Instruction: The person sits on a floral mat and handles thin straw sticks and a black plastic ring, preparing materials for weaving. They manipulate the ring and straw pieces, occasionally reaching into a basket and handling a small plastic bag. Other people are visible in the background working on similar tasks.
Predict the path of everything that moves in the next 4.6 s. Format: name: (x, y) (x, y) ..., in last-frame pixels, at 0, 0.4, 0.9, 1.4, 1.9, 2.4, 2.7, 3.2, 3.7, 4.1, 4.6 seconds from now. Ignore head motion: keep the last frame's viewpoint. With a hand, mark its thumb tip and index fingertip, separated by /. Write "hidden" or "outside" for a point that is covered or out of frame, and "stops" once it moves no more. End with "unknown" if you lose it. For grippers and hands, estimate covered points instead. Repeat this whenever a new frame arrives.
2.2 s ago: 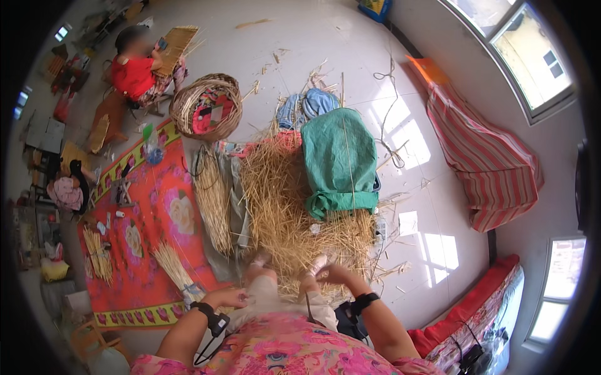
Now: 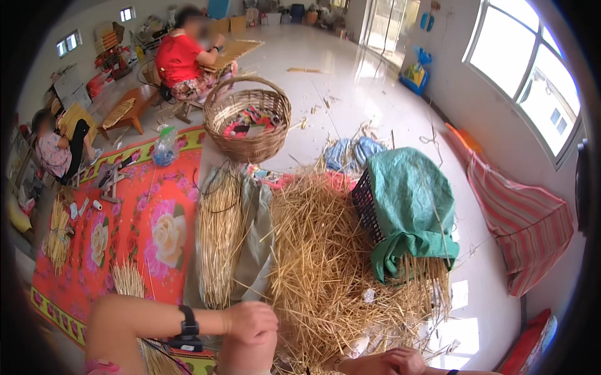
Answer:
black cable: (217, 181) (217, 181) (217, 181) (217, 181) (219, 183) (162, 142) (94, 85) (155, 296) (199, 315) (246, 327) (213, 370)
left hand: (271, 330)/(275, 327) (295, 312)/(289, 310) (257, 260)/(255, 252) (229, 227)/(229, 216) (223, 211)/(223, 209) (143, 134)/(143, 132) (48, 97)/(50, 86) (124, 274)/(129, 264) (183, 302)/(172, 280) (231, 334)/(245, 326) (238, 317)/(234, 290)
right hand: (389, 373)/(387, 363) (389, 353)/(390, 349) (394, 351)/(396, 346) (406, 362)/(407, 356) (404, 362)/(405, 357) (399, 352)/(399, 347) (395, 345)/(397, 341) outside/(254, 334) (261, 352)/(248, 352) (301, 298)/(282, 313) (245, 359)/(245, 369)

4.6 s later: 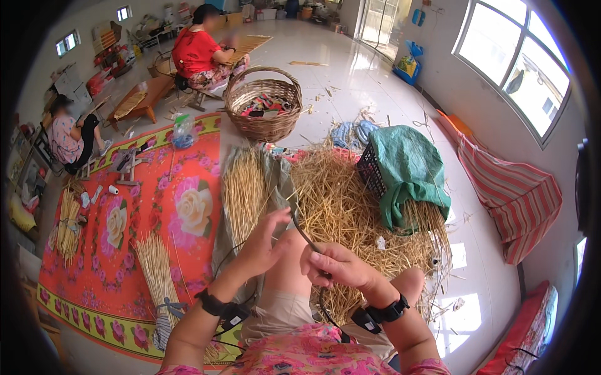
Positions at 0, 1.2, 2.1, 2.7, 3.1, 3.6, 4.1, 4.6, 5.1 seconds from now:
black cable: (305, 236) (274, 261) (244, 187) (228, 245) (230, 237) (245, 243) (237, 294) (241, 220) (196, 216)
left hand: (289, 240)/(288, 213) (254, 282)/(255, 274) (166, 243)/(167, 235) (193, 183)/(210, 189) (210, 203)/(219, 199) (227, 272)/(232, 275) (168, 263)/(175, 255) (205, 286)/(225, 289) (137, 260)/(142, 267)
right hand: (311, 254)/(306, 274) (307, 238)/(304, 218) (380, 190)/(387, 203) (227, 270)/(228, 263) (231, 255)/(237, 259) (265, 238)/(268, 245) (283, 268)/(270, 264) (322, 174)/(314, 186) (299, 189)/(295, 197)

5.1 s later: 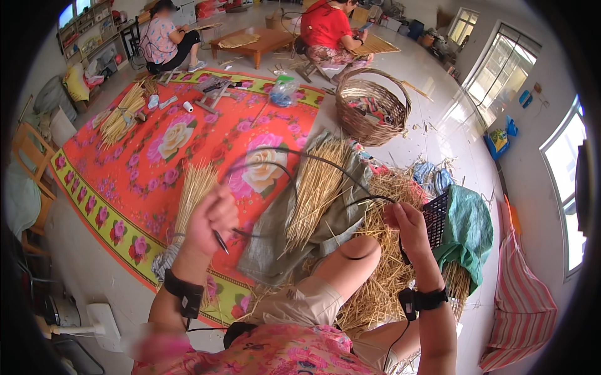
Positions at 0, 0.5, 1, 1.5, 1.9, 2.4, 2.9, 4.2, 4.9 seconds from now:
black cable: (305, 178) (290, 192) (290, 244) (301, 238) (295, 222) (260, 149) (240, 201) (263, 206) (268, 233)
left hand: (213, 186)/(217, 196) (205, 164)/(215, 173) (291, 230)/(291, 240) (280, 237)/(281, 247) (264, 242)/(266, 235) (243, 191)/(246, 191) (167, 233)/(187, 259) (212, 185)/(216, 210) (228, 197)/(225, 220)
right hand: (399, 204)/(389, 209) (345, 235)/(341, 235) (325, 242)/(327, 235) (350, 224)/(357, 224) (382, 224)/(386, 220) (316, 211)/(312, 192) (304, 208)/(297, 190) (296, 210)/(296, 215) (293, 216)/(296, 219)

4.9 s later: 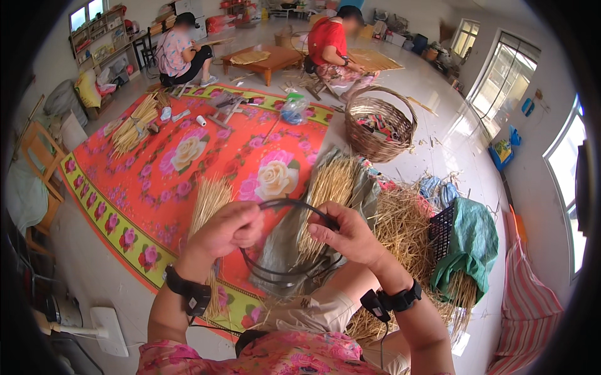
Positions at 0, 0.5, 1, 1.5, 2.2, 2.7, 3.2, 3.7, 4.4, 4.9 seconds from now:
black cable: (289, 240) (319, 229) (310, 228) (304, 240) (309, 244) (300, 227) (294, 220) (299, 225) (359, 231) (379, 215)
left hand: (253, 206)/(249, 228) (274, 233)/(290, 235) (256, 209)/(272, 213) (262, 213)/(278, 206) (274, 225)/(288, 221) (263, 215)/(276, 222) (247, 200)/(263, 199) (253, 206)/(266, 211) (220, 180)/(232, 186) (313, 220)/(322, 232)
right hand: (312, 225)/(314, 228) (366, 200)/(362, 209) (351, 229)/(346, 231) (332, 241)/(322, 236) (336, 244)/(333, 230) (334, 227)/(336, 219) (337, 228)/(336, 220) (344, 231)/(343, 226) (510, 237)/(518, 233) (399, 271)/(412, 238)

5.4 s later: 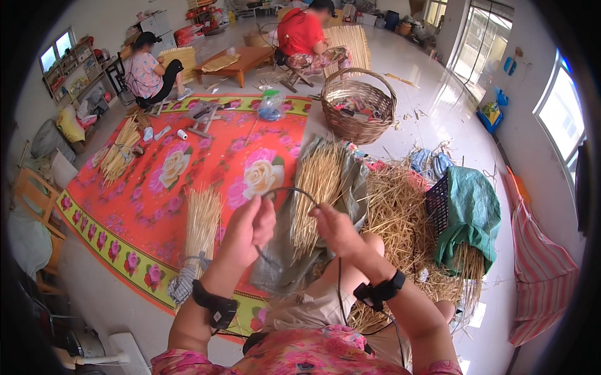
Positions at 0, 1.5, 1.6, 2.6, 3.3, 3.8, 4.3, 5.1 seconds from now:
black cable: (305, 199) (287, 238) (289, 236) (291, 231) (297, 241) (294, 245) (301, 237) (314, 245)
left hand: (254, 196)/(270, 206) (255, 218)/(263, 236) (259, 219)/(267, 234) (263, 214)/(270, 230) (272, 227)/(269, 246) (287, 236)/(288, 213) (296, 229)/(298, 219) (309, 240)/(312, 231)
right hand: (316, 215)/(315, 216) (303, 233)/(300, 228) (305, 232)/(303, 227) (308, 230)/(316, 227) (312, 239)/(317, 220) (306, 234)/(304, 224) (310, 233)/(319, 213) (318, 235)/(319, 226)

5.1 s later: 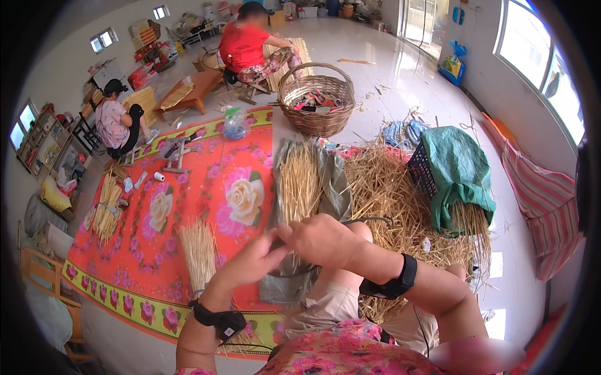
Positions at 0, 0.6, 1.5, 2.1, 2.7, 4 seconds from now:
black cable: (293, 253) (284, 231) (268, 231) (161, 242) (239, 261) (263, 280)
left hand: (287, 249)/(289, 240) (258, 227)/(267, 242) (220, 229)/(234, 241) (104, 262)/(126, 278) (202, 251)/(215, 271) (244, 266)/(250, 271)
right hand: (294, 242)/(292, 233) (299, 226)/(302, 222) (342, 220)/(341, 203) (295, 254)/(286, 231) (251, 254)/(256, 238) (257, 275)/(261, 266)

